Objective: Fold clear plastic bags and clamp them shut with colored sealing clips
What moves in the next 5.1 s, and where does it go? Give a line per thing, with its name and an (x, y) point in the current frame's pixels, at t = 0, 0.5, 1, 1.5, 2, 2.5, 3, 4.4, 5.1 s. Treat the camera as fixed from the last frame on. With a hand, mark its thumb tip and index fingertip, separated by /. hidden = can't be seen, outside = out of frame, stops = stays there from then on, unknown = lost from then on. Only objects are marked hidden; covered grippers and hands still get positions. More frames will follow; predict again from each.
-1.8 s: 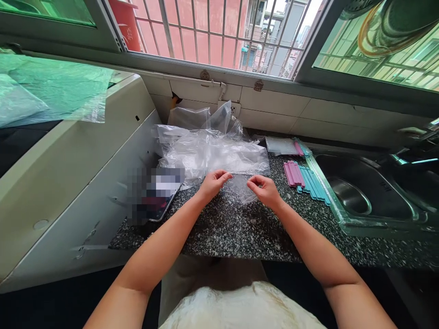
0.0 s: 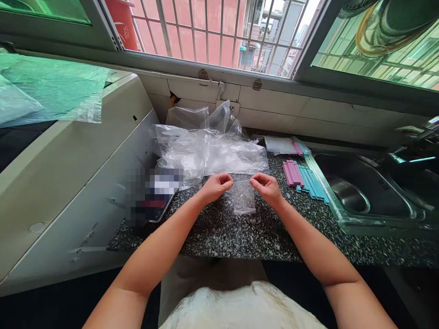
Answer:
small clear plastic bag: (243, 196) (241, 197) (240, 199) (238, 199) (239, 201) (236, 202) (237, 204) (245, 188) (246, 189)
right hand: (249, 180)/(251, 184) (249, 181)/(252, 186) (245, 183)/(247, 186) (246, 184)/(248, 189) (243, 186)/(245, 190) (243, 187)/(244, 192) (241, 189)/(243, 192) (256, 173)/(259, 178) (256, 174)/(258, 178)

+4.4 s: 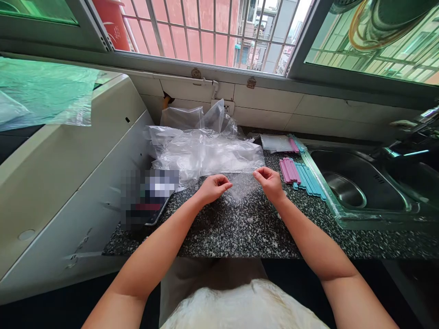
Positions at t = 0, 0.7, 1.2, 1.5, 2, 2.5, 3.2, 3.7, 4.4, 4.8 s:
small clear plastic bag: (241, 187) (243, 188) (242, 187) (241, 187) (240, 188) (237, 188) (235, 192) stops
right hand: (252, 172)/(255, 176) (252, 173)/(255, 177) (253, 173)/(255, 177) (252, 174)/(254, 179) (249, 177)/(253, 181) (248, 180)/(251, 184) (243, 183)/(247, 187) (243, 185)/(246, 190) (240, 187)/(243, 191) (243, 184)/(245, 189)

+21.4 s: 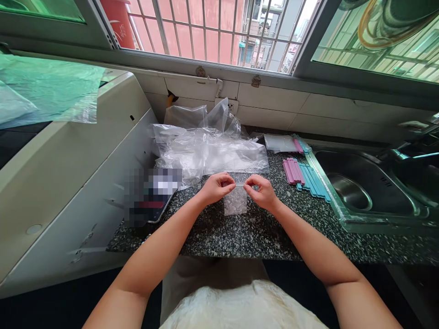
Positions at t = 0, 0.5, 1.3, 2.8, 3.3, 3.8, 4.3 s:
small clear plastic bag: (236, 199) (236, 199) (236, 192) (231, 188) stops
left hand: (235, 185)/(234, 188) (235, 186)/(234, 188) (235, 180)/(231, 180) stops
right hand: (245, 184)/(246, 189) (245, 184)/(245, 189) (245, 184)/(245, 188) (301, 175)/(303, 177) (301, 175)/(304, 176) (301, 174)/(302, 174) (296, 173)/(296, 174)

